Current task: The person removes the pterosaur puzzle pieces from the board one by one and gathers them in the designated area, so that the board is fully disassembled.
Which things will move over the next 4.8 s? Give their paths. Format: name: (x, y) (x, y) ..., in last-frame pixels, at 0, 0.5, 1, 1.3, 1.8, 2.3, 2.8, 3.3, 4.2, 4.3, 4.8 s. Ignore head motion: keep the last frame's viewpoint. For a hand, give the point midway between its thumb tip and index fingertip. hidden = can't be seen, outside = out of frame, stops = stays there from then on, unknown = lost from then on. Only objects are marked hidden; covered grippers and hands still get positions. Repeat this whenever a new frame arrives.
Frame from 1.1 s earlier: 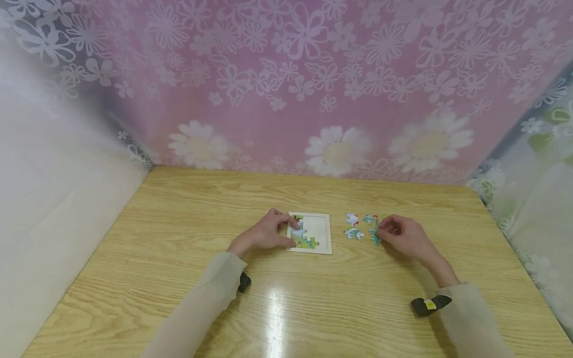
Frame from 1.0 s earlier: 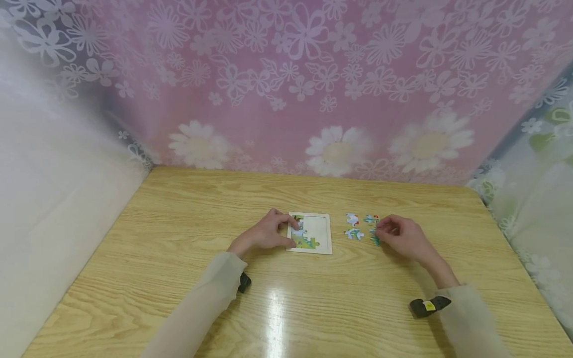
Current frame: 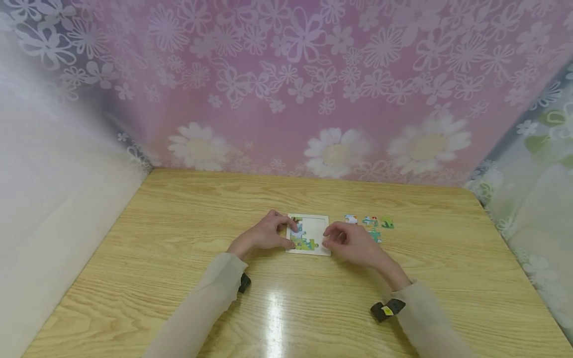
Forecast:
light green puzzle piece: (307, 244) (307, 244) (307, 244) (306, 243) (306, 243) (305, 243) (306, 243) (306, 241) (337, 237) (342, 237) (371, 235)
right hand: (330, 241) (320, 242) (318, 245) (318, 244) (318, 244) (318, 243) (318, 244) (318, 242) (348, 235) (354, 234) (383, 233)

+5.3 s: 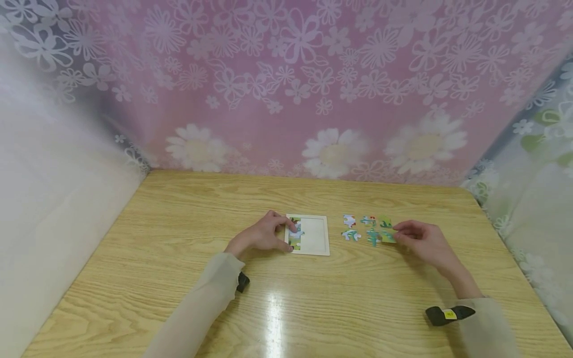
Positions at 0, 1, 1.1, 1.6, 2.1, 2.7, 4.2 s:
left hand: (300, 242) (299, 232) (297, 228) (299, 224) stops
right hand: (399, 232) (398, 231) (397, 229) (361, 223) (327, 224) (307, 221) (305, 220)

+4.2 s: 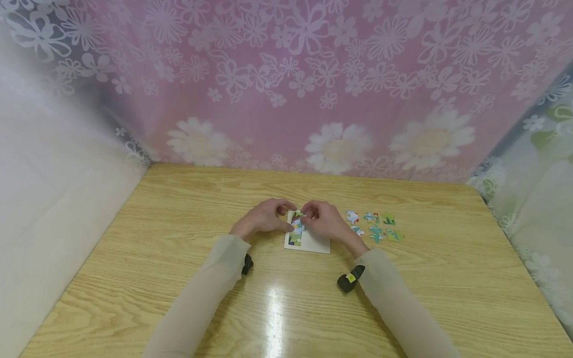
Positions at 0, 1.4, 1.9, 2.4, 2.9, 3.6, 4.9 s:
brown, green and pale blue corner puzzle piece: (298, 215) (345, 239) (356, 248) stops
right hand: (308, 216) (355, 236) (366, 244) (364, 243) (347, 233) (318, 225) (307, 225)

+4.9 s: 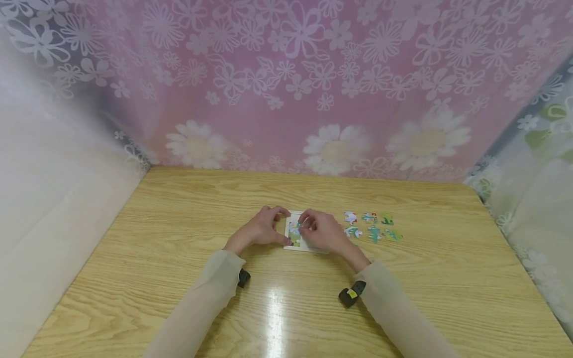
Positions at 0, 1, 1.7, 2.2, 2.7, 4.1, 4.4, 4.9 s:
pale blue puzzle piece: (295, 229) (298, 230) (328, 232) (355, 238) (372, 251) (378, 252) stops
right hand: (306, 226) (308, 224) (339, 228) (366, 236) (382, 246) (377, 241) (359, 240) (330, 237)

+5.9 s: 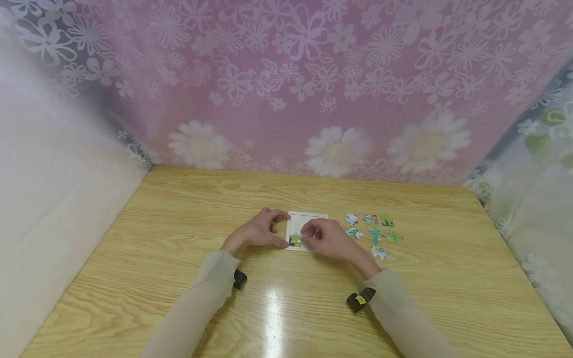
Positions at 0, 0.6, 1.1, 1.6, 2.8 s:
green and dark purple corner puzzle piece: (295, 241) (295, 239) (296, 239) (313, 238) (379, 246)
right hand: (308, 237) (306, 239) (307, 238) (324, 235) (388, 241)

